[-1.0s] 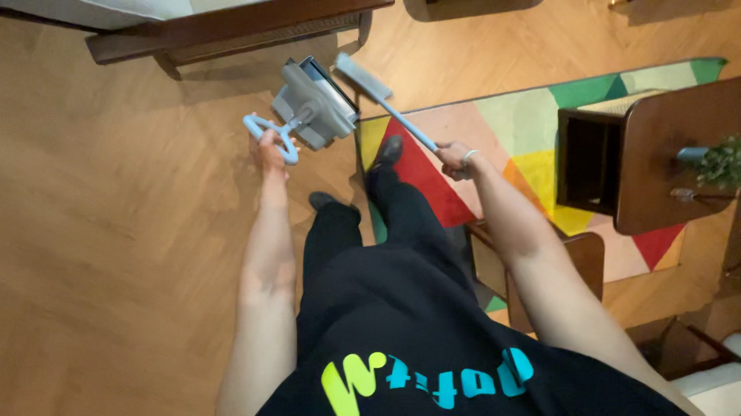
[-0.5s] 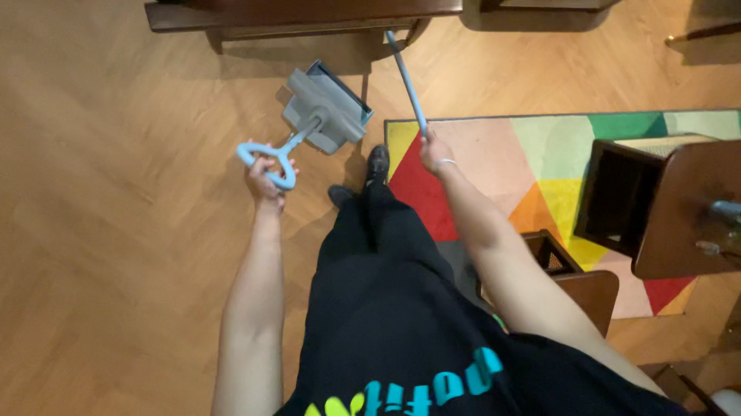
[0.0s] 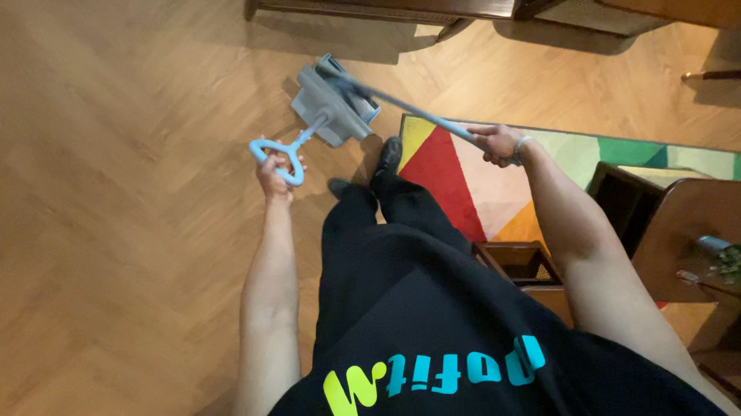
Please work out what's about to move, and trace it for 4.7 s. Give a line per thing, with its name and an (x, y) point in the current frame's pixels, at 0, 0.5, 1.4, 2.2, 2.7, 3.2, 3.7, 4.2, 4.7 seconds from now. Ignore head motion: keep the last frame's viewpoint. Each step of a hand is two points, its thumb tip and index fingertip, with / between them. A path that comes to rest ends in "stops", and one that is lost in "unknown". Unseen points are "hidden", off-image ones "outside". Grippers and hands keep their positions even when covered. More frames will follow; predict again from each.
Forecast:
grey-blue long-handled dustpan: (326, 112) (302, 131) (221, 135) (212, 149) (219, 166) (224, 178) (252, 193) (254, 205) (248, 230)
light blue broom: (399, 104) (372, 116) (280, 109) (261, 138) (352, 144) (297, 194) (339, 214) (368, 236) (307, 234)
left hand: (275, 149)/(260, 132) (269, 164)/(253, 139) (173, 191)/(160, 172) (164, 203)/(157, 188) (174, 196)/(168, 167) (171, 192)/(169, 160) (189, 208)/(196, 176) (185, 213)/(189, 182) (204, 236)/(210, 204)
right hand: (468, 134)/(460, 128) (407, 153)/(408, 154) (326, 158)/(314, 139) (310, 151)/(308, 144) (342, 182)/(352, 173) (339, 259)/(340, 245) (329, 256)/(329, 251) (366, 294)/(373, 281) (319, 276)/(320, 271)

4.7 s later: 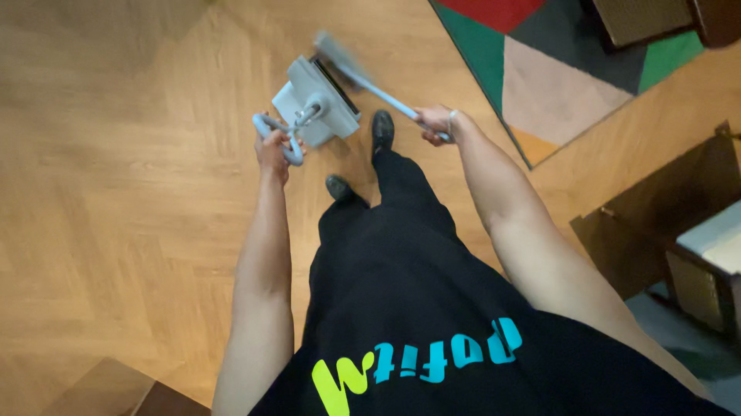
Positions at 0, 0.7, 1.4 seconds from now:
grey-blue long-handled dustpan: (313, 109) (315, 140) (333, 155)
light blue broom: (370, 87) (420, 105) (447, 72)
left hand: (282, 137)/(266, 113) (282, 168)/(271, 143) (297, 186)/(285, 164)
right hand: (415, 115)/(413, 117) (431, 149)/(426, 147) (456, 116)/(451, 112)

